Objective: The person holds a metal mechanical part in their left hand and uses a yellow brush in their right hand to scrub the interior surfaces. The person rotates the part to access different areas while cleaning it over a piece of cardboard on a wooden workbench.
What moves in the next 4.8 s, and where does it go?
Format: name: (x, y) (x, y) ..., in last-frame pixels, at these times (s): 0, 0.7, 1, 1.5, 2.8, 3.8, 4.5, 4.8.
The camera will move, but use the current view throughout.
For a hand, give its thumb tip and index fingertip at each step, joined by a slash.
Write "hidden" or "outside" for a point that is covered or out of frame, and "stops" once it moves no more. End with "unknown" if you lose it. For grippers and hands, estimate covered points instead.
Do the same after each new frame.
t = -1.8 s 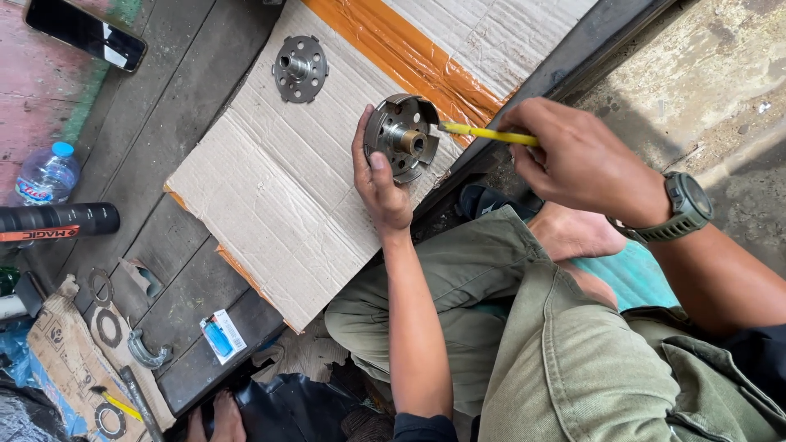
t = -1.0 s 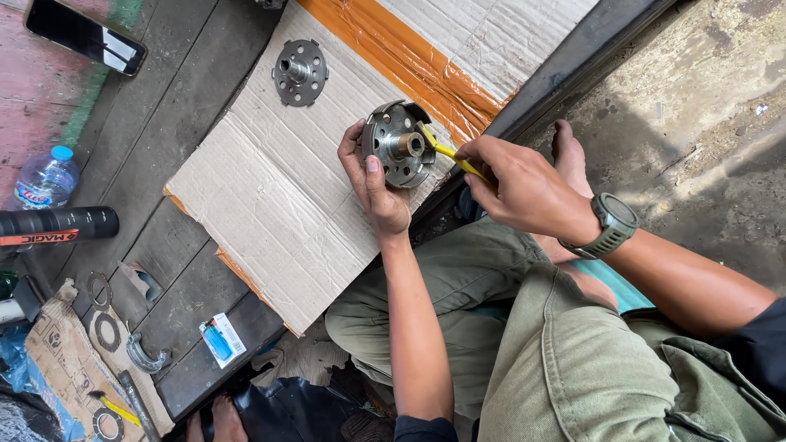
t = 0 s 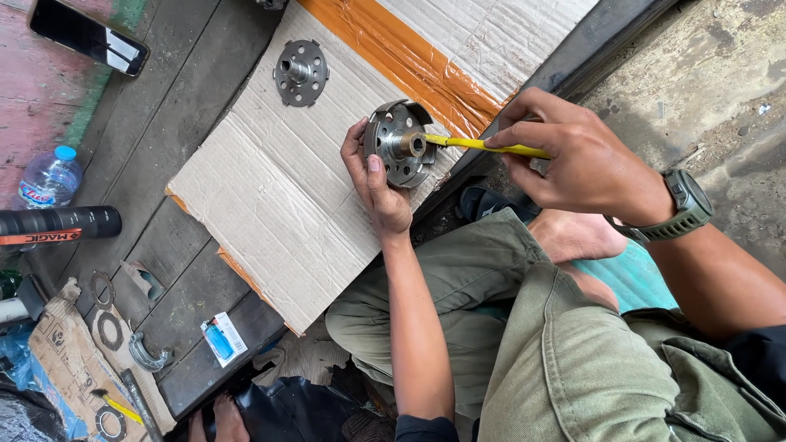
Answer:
round metal clutch drum with shaft: (399, 144) (399, 141) (399, 142) (399, 142) (399, 144) (396, 147) (397, 146) (385, 160)
yellow wire brush: (489, 145) (477, 150) (470, 180) (462, 194) (493, 176) (482, 177) (483, 166) (484, 170)
left hand: (369, 159)/(359, 124) (414, 147)/(364, 120) (412, 147)/(364, 122) (414, 146)/(367, 121) (363, 159)/(362, 123) (402, 149)/(358, 124) (420, 156)/(367, 131) (402, 170)/(356, 132)
right hand: (509, 159)/(492, 147) (466, 155)/(458, 150) (460, 174)/(467, 174) (454, 184)/(469, 195) (478, 171)/(484, 164) (465, 177)/(463, 173) (472, 170)/(466, 161) (471, 175)/(461, 172)

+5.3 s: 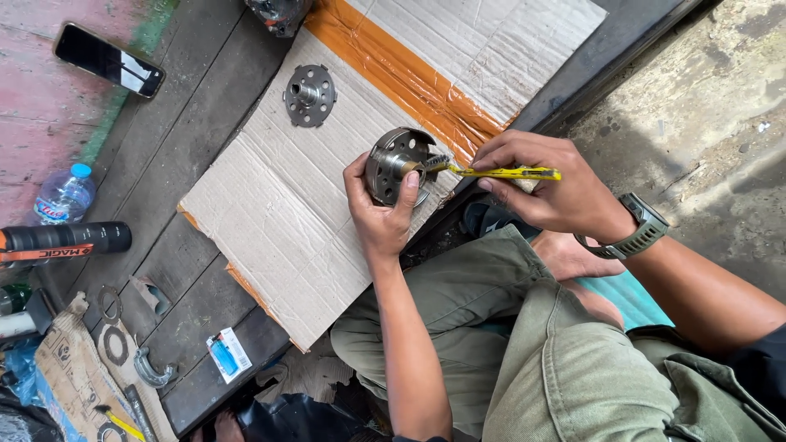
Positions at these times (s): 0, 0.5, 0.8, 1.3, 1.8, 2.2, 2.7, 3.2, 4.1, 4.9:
yellow wire brush: (494, 173) (485, 178) (484, 175) (484, 191) (480, 207) (478, 210) (478, 204) (482, 202) (485, 201) (475, 216)
left hand: (417, 176)/(376, 155) (422, 165)/(380, 130) (407, 167)/(379, 132) (391, 168)/(375, 136) (393, 170)/(379, 139) (395, 170)/(380, 140) (394, 169)/(380, 139) (394, 170)/(380, 140) (393, 170)/(378, 139) (368, 179)/(371, 142)
right hand: (478, 180)/(476, 174) (469, 186)/(465, 181) (468, 182)/(462, 177) (469, 197)/(478, 193) (465, 208)/(477, 207) (462, 211)/(473, 209) (464, 208)/(479, 203) (470, 208)/(475, 202) (473, 201)/(486, 201) (459, 217)/(475, 219)

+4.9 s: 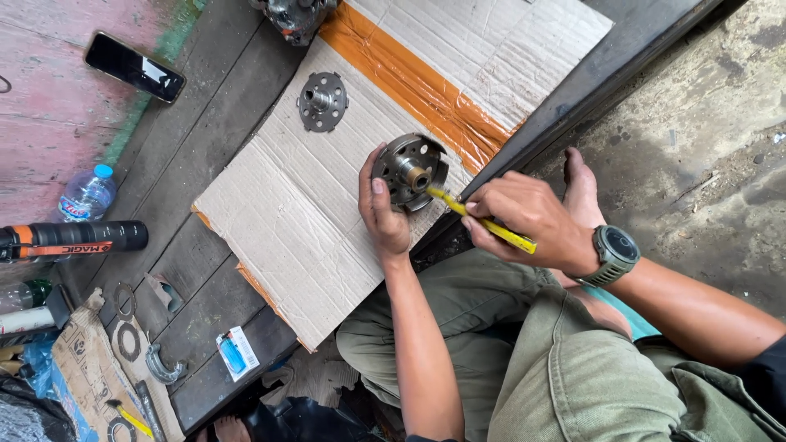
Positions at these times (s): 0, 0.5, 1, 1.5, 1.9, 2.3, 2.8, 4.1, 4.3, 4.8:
yellow wire brush: (480, 220) (473, 217) (482, 202) (479, 200) (476, 204) (477, 199) (479, 198) (476, 207) (476, 209) (476, 202)
left hand: (376, 182)/(380, 147) (374, 183)/(372, 161) (382, 191)/(375, 160) (409, 180)/(376, 154) (420, 180)/(380, 153) (415, 181)/(379, 155) (419, 182)/(382, 154) (422, 184)/(386, 157) stops
right hand: (464, 220)/(480, 222) (459, 215)/(476, 219) (469, 201)/(486, 202) (465, 208)/(475, 202) (461, 210)/(468, 206) (466, 208)/(470, 204) (466, 203)/(466, 201) (461, 204)/(473, 205) (459, 213)/(470, 211) (460, 205)/(471, 207)

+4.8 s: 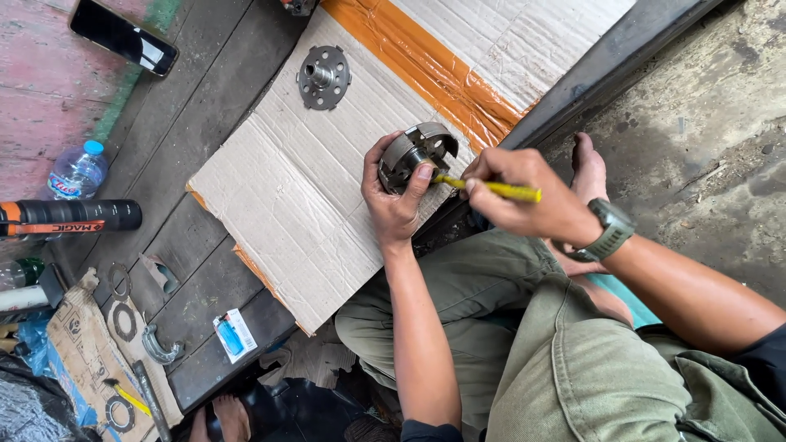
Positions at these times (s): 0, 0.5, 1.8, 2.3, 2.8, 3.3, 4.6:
yellow wire brush: (485, 187) (490, 172) (500, 152) (493, 160) (497, 159) (500, 149) (494, 164)
right hand: (468, 189)/(479, 191) (470, 173)/(478, 181) (484, 157)/(483, 164) (470, 165)/(472, 173) (473, 164)/(476, 171) (481, 154)/(482, 162) (476, 167)/(475, 173)

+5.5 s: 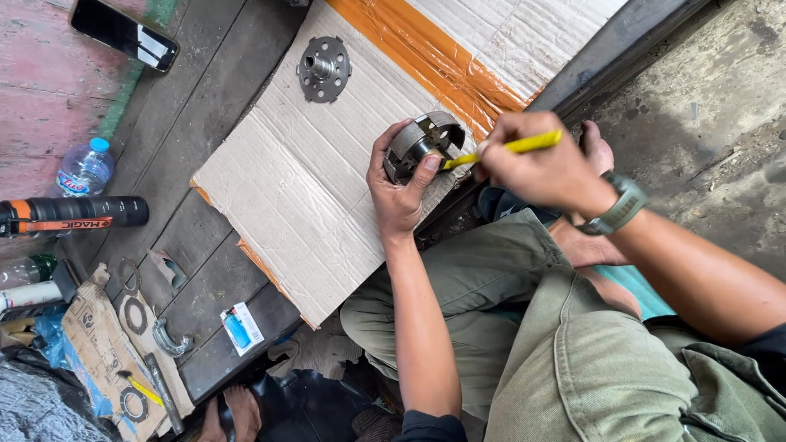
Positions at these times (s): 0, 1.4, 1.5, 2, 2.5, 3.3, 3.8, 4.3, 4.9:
yellow wire brush: (500, 151) (488, 165) (513, 146) (554, 129) (545, 144) (496, 144) (487, 159) (488, 161) (486, 167)
left hand: (438, 157)/(403, 123) (430, 157)/(396, 125) (423, 158)/(390, 126) (436, 165)/(391, 134) (425, 160)/(376, 135) (425, 156)/(393, 131) stops
right hand: (485, 155)/(482, 161) (473, 165)/(474, 173) (490, 140)/(491, 150) (536, 119)/(554, 136) (523, 141)/(527, 153) (484, 143)/(490, 149) (465, 164)/(468, 168) (470, 165)/(471, 167) (471, 168)/(477, 171)

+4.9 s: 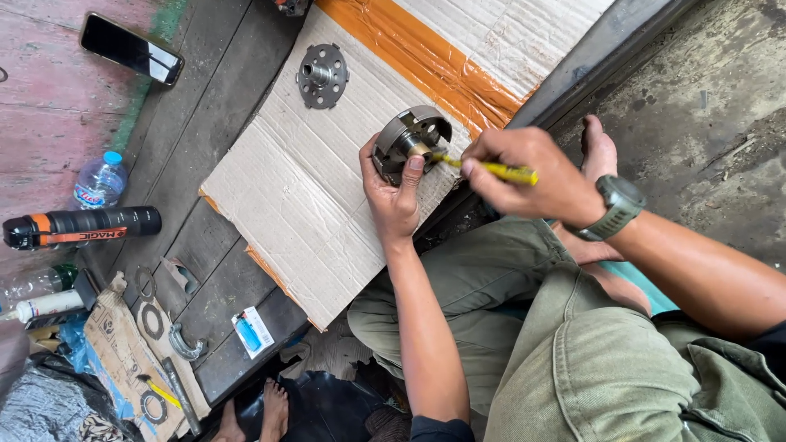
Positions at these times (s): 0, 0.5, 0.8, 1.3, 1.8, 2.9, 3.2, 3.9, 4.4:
yellow wire brush: (481, 167) (480, 167) (482, 163) (481, 164) (476, 178) (478, 173) (478, 170) (481, 171) (488, 146)
right hand: (466, 169)/(473, 172) (466, 166)/(477, 169) (472, 158)/(482, 164) (467, 162)/(478, 168) (461, 172)/(472, 179) (467, 171)/(477, 178) (464, 169)/(477, 172) (465, 171)/(476, 177) (474, 141)/(482, 153)

